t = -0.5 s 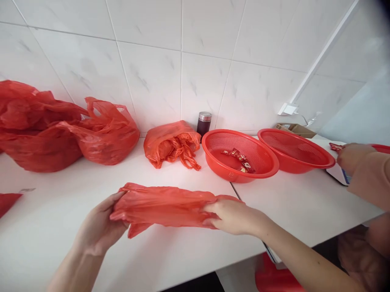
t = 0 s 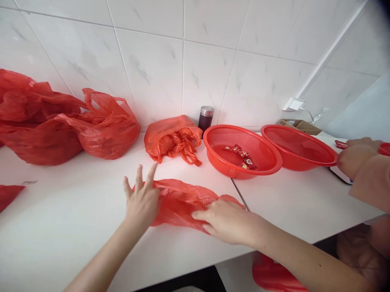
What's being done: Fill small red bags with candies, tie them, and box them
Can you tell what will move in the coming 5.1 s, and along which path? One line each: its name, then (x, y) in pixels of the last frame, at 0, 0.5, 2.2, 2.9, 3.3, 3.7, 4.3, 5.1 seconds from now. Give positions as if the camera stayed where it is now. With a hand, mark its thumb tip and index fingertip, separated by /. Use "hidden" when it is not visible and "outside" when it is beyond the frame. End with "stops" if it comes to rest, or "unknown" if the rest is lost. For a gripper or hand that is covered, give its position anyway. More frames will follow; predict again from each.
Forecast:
small red plastic bag: (182, 205) (190, 209) (193, 216) (191, 210) (189, 209) (192, 208) (193, 207) (189, 206)
handful of wrapped candies: (238, 151) (238, 151) (235, 144) (188, 196) (189, 200) (189, 200) (189, 200) hidden
handful of red candy packets: (248, 164) (248, 164) (248, 164) (248, 164) (248, 164) (237, 173) (228, 150) (186, 198)
left hand: (160, 193)/(160, 197) (147, 208)/(172, 200) (160, 212)/(166, 189) (163, 211)/(159, 181) (162, 210)/(157, 180) (164, 211)/(160, 181) (166, 207)/(160, 180) (166, 209)/(159, 180)
right hand: (209, 221)/(203, 227) (211, 216)/(196, 205) (233, 146)/(229, 146) (186, 186)/(180, 186) (193, 182)/(188, 174) (240, 182)/(234, 170) (225, 155)/(228, 150) (202, 197)/(189, 186)

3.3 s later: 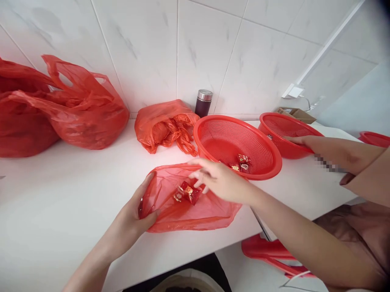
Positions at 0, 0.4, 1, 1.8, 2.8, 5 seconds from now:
handful of red candy packets: (241, 163) (236, 162) (233, 139) (185, 190) (178, 190) (178, 190)
red and white wrapped candies: (222, 161) (222, 161) (222, 161) (222, 161) (223, 142) (207, 203)
left hand: (159, 204)/(152, 172) (161, 206)/(156, 173) (164, 202)/(155, 172) (163, 203)/(154, 172) (163, 201)/(153, 172) (146, 213)/(137, 216)
right hand: (194, 174)/(187, 166) (239, 172)/(232, 159) (231, 144)/(232, 138) (203, 189)/(189, 178) (226, 152)/(221, 144) (225, 214)/(220, 201)

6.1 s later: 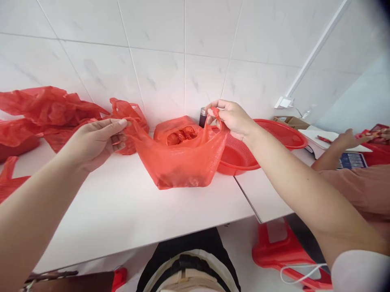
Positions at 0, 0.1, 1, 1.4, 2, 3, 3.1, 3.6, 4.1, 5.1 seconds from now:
small red plastic bag: (180, 161) (179, 157) (164, 146) (157, 137) (163, 150) (174, 169) (174, 170) (175, 171) (165, 175) (170, 166)
left hand: (129, 123)/(130, 125) (131, 116)/(132, 120) (169, 116)/(170, 128) (161, 127)/(161, 133) (155, 140)/(162, 143) (165, 159)/(162, 161) (166, 161)/(162, 162) (165, 161)/(162, 163) (147, 156)/(145, 165) (157, 162)/(156, 162)
right hand: (207, 115)/(205, 114) (202, 113)/(201, 112) (164, 117)/(166, 115) (159, 120)/(160, 119) (165, 134)/(169, 143) (185, 162)/(184, 158) (185, 163)/(184, 161) (185, 164)/(186, 165) (190, 172)/(196, 180) (177, 160)/(174, 157)

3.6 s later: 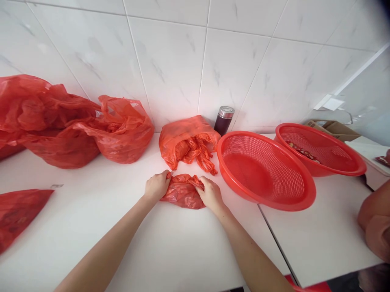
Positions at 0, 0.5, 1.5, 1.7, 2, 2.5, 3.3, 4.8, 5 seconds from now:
small red plastic bag: (183, 192) (172, 206) (178, 192) (178, 196) (174, 200) (184, 202) (173, 209) (186, 218) (182, 218)
left hand: (172, 178)/(168, 178) (150, 173)/(147, 186) (162, 189)/(160, 182) (162, 188)/(166, 189) (154, 184)/(166, 184) (174, 192)/(176, 190) (157, 188)/(161, 190) (187, 204)/(192, 199) (184, 199)/(187, 194)
right hand: (196, 185)/(198, 187) (205, 207)/(213, 219) (188, 184)/(183, 178) (187, 186)/(183, 181) (183, 192)/(182, 184) (189, 193)/(191, 191) (189, 200)/(187, 196) (207, 174)/(205, 172) (203, 173)/(200, 165)

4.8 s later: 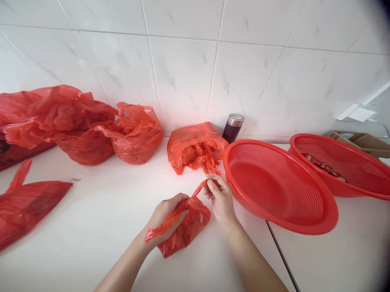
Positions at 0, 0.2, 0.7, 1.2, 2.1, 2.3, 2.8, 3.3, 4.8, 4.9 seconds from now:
small red plastic bag: (185, 225) (180, 227) (153, 246) (152, 241) outside (7, 232) (16, 222) hidden hidden hidden
red plastic colander: (341, 166) (341, 166) (341, 166) (341, 166) (341, 166) (341, 166) (341, 166) (341, 166) (245, 209) (245, 199)
left hand: (187, 210)/(193, 206) (184, 205)/(188, 200) (174, 203)/(179, 197) (162, 192)/(169, 189) outside (30, 200)/(21, 207) (28, 204)/(25, 187) unknown
right hand: (210, 181)/(208, 178) (206, 180)/(204, 171) (183, 200)/(176, 200) (186, 198)/(178, 191) (191, 193)/(188, 194) (191, 193)/(188, 194) (190, 194)/(186, 195) (345, 173)/(344, 164) (293, 250)/(294, 241) (274, 245)/(280, 237)

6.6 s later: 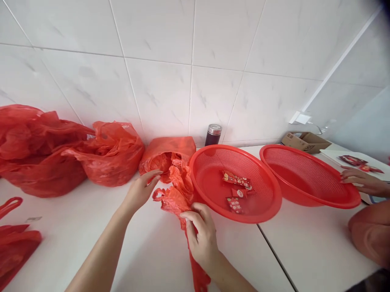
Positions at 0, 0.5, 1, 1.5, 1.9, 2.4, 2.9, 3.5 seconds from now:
small red plastic bag: (194, 243) (173, 254) (171, 234) (173, 221) (169, 239) (187, 265) (197, 253) (194, 260)
crumpled red plastic bag: (178, 188) (159, 213) (168, 138) (170, 146) stops
red candy packet with white print: (235, 205) (235, 205) (235, 205) (235, 205) (235, 205) (235, 205) (237, 204) (205, 245)
left hand: (159, 176)/(163, 173) (156, 212)/(157, 206) (157, 142)/(133, 127) (153, 225)/(157, 214) (134, 220)/(131, 209) unknown
right hand: (191, 219)/(180, 215) (186, 222)/(178, 215) (186, 215)/(181, 205) (184, 220)/(183, 201) (220, 262)/(207, 231) (234, 279)/(207, 249) (233, 202)/(227, 191) (215, 249)/(197, 229)

